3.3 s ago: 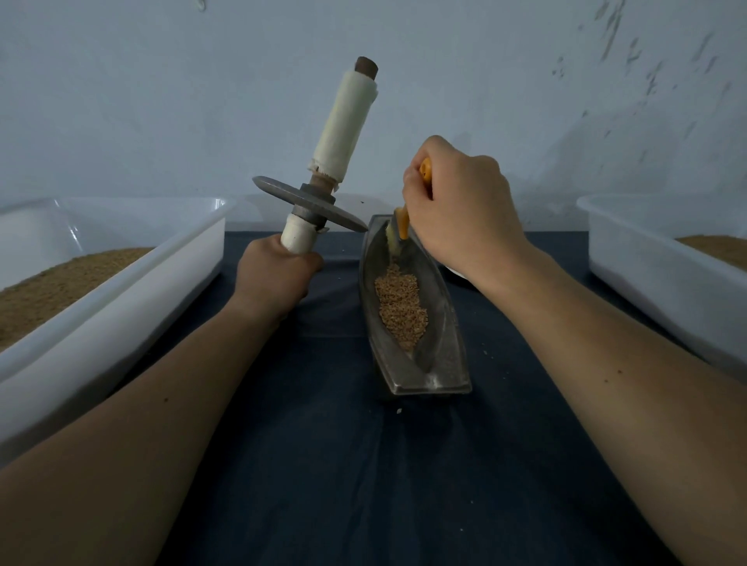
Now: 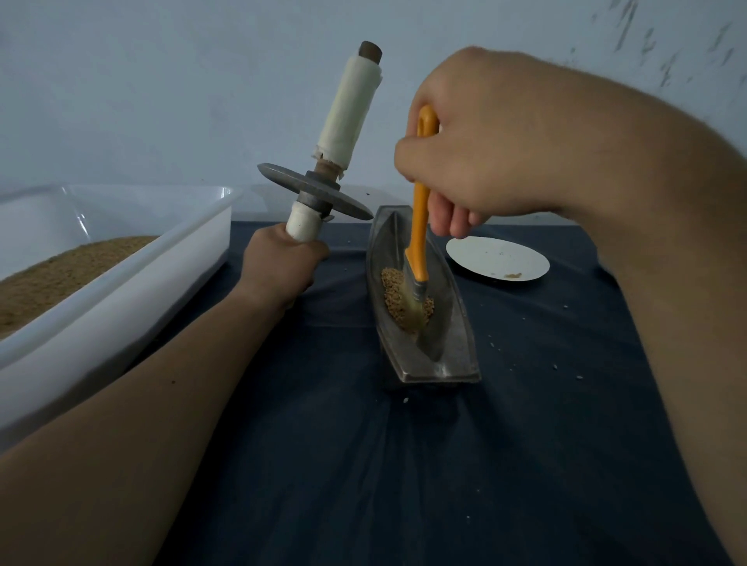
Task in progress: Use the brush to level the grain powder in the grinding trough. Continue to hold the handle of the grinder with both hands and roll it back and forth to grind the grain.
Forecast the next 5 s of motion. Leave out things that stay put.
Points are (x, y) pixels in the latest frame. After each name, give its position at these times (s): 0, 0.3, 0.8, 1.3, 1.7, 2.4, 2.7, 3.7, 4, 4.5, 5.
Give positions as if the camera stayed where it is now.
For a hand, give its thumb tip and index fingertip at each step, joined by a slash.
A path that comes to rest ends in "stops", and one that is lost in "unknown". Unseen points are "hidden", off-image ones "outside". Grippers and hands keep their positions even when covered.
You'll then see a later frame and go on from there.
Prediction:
metal grinding wheel with white-wrapped handles: (316, 191) (317, 191) (318, 192) (327, 195) (329, 196) (339, 201) (361, 216) (412, 245) (405, 238) (404, 249) (412, 262)
orange-handled brush: (419, 228) (399, 213) (420, 167) (531, 233) (516, 266) (511, 275) (514, 292) stops
left hand: (324, 247)/(312, 245) (324, 249)/(312, 247) (325, 250)/(315, 248) (330, 250)/(318, 247) (332, 252)/(319, 249) (338, 255)/(322, 243) (342, 261)/(331, 264) (354, 251)/(354, 243) (351, 250)/(355, 241) (344, 262)/(343, 254) (337, 296)/(335, 276)
right hand: (414, 133)/(420, 172) (414, 140)/(413, 170) (460, 86)/(450, 119) (539, 241)/(523, 224) (526, 287)/(490, 297) (519, 272)/(504, 264) (527, 210)/(524, 120) (450, 258)/(468, 254) (448, 247)/(464, 242) (457, 256)/(471, 249) (478, 283)/(488, 267)

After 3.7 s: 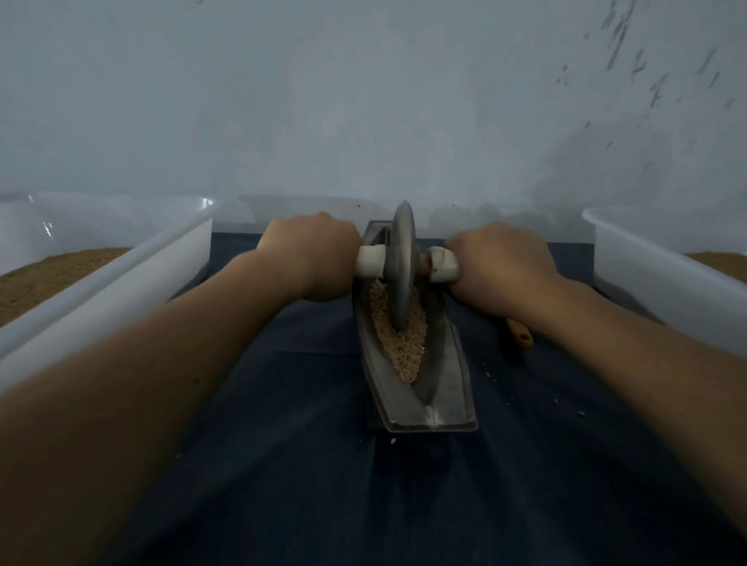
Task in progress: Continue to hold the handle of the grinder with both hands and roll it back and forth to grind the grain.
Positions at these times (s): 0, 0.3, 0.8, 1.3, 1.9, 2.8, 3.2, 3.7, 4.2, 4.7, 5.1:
metal grinding wheel with white-wrapped handles: (403, 264) (395, 256) (394, 268) (402, 283) (407, 285) (407, 281) (392, 263) (395, 238) (413, 278) (417, 291) (394, 246)
left hand: (342, 269)/(342, 260) (339, 268)/(342, 259) (331, 281)/(329, 272) (321, 318)/(319, 297) (330, 318)/(318, 303) (330, 298)/(323, 286) (334, 276)/(333, 269) (333, 248)/(334, 240) (338, 287)/(332, 277) (337, 318)/(328, 300) (341, 253)/(343, 247)
right hand: (443, 277)/(461, 274) (441, 266)/(457, 262) (450, 276)/(464, 269) (472, 306)/(483, 289) (454, 297)/(458, 293) (458, 306)/(457, 298) (437, 266)/(433, 260) (437, 248)/(433, 242) (458, 299)/(463, 292) (481, 306)/(477, 297) (442, 250)/(434, 246)

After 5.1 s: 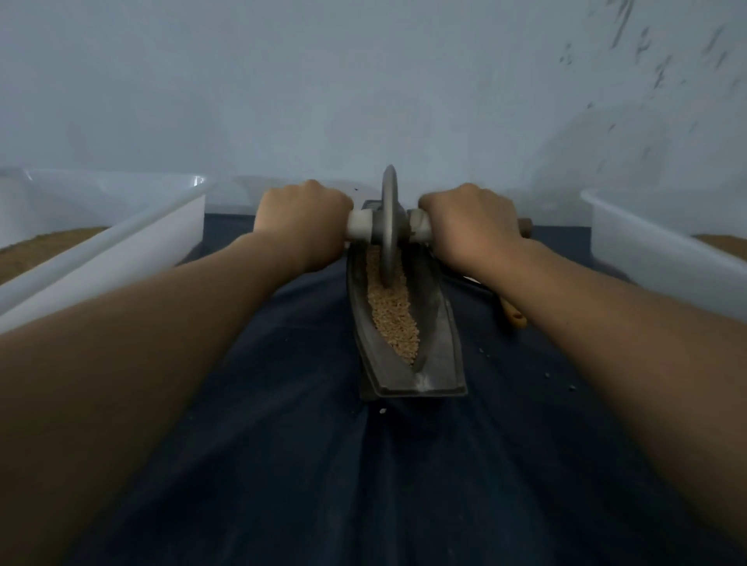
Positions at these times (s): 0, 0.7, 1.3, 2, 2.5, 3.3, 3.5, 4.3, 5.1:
metal grinding wheel with white-wrapped handles: (390, 225) (385, 228) (387, 224) (382, 228) (397, 234) (399, 232) (413, 270) (408, 263) (384, 222)
left hand: (337, 232)/(339, 226) (334, 237)/(334, 229) (320, 235)/(319, 228) (318, 242)/(322, 235) (326, 237)/(326, 229) (332, 234)/(332, 224) (324, 286)/(330, 269) (329, 264)/(333, 252) (332, 234)/(328, 230)
right hand: (439, 230)/(431, 226) (434, 224)/(429, 221) (440, 226)/(433, 221) (439, 240)/(432, 229) (438, 257)/(443, 252) (439, 247)/(428, 240) (477, 307)/(453, 293) (469, 276)/(469, 263) (446, 214)/(435, 211)

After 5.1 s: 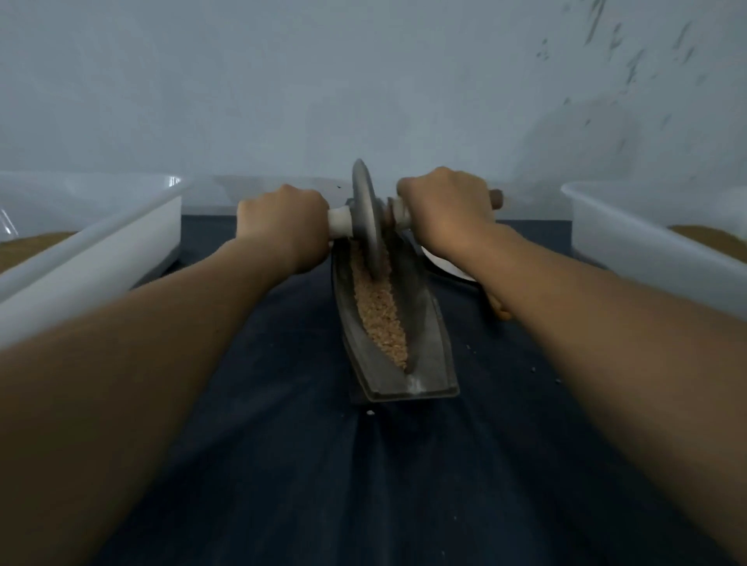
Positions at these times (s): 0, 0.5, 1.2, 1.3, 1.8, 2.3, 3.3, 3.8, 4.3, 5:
metal grinding wheel with white-wrapped handles: (368, 218) (381, 241) (383, 239) (375, 225) (390, 263) (394, 272) (378, 225) (377, 223) (378, 250) (371, 223)
left hand: (316, 232)/(311, 228) (317, 237)/(319, 231) (317, 231)/(322, 227) (321, 237)/(328, 226) (305, 265)/(309, 258) (292, 289)/(305, 280) (300, 233)/(303, 223) (302, 225)/(304, 219) (294, 252)/(297, 248) (300, 234)/(300, 229)
right hand: (430, 209)/(419, 207) (445, 242)/(437, 229) (451, 251)/(445, 240) (440, 233)/(428, 218) (464, 274)/(461, 268) (473, 273)/(480, 269) (447, 235)/(435, 231) (443, 229)/(431, 226) (450, 247)/(446, 243) (436, 224)/(430, 221)

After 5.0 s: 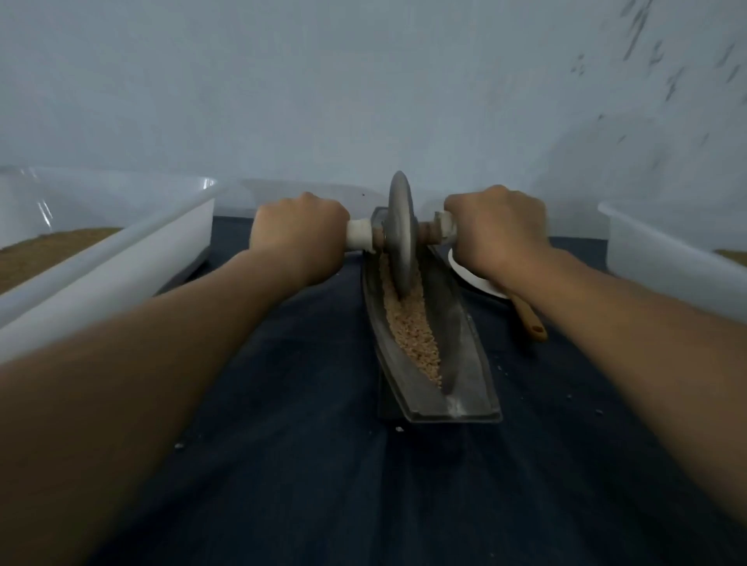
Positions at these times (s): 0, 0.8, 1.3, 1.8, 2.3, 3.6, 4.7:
metal grinding wheel with white-wrapped handles: (402, 233) (409, 248) (400, 230) (405, 250) (419, 274) (410, 247) (423, 276)
left hand: (329, 241)/(329, 236) (334, 245)/(338, 240) (335, 233)/(336, 228) (330, 257)/(332, 253) (329, 267)/(331, 262) (338, 247)/(341, 242) (345, 258)/(348, 252)
right hand: (468, 238)/(462, 234) (472, 256)/(471, 251) (465, 231)/(462, 224) (465, 246)/(469, 238) (487, 285)/(494, 272) (462, 259)/(470, 252) (478, 288)/(485, 276)

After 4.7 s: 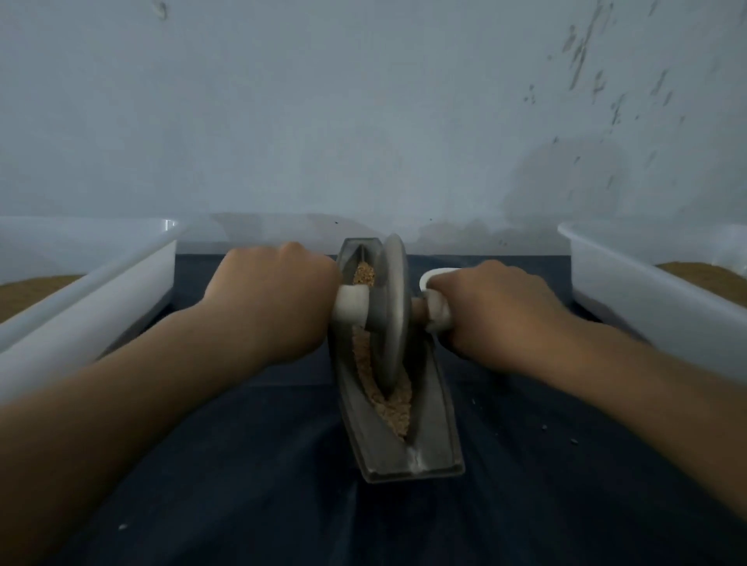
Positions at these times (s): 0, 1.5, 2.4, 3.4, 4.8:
metal grinding wheel with white-wrapped handles: (391, 309) (372, 258) (389, 314) (367, 290) (377, 301)
left hand: (311, 296)/(315, 290) (302, 261)/(306, 254) (293, 325)/(299, 314) (303, 303)/(305, 299) (310, 337)/(312, 312)
right hand: (447, 318)/(451, 306) (433, 261)/(421, 255) (460, 322)/(460, 309) (436, 288)/(425, 286) (440, 303)/(435, 294)

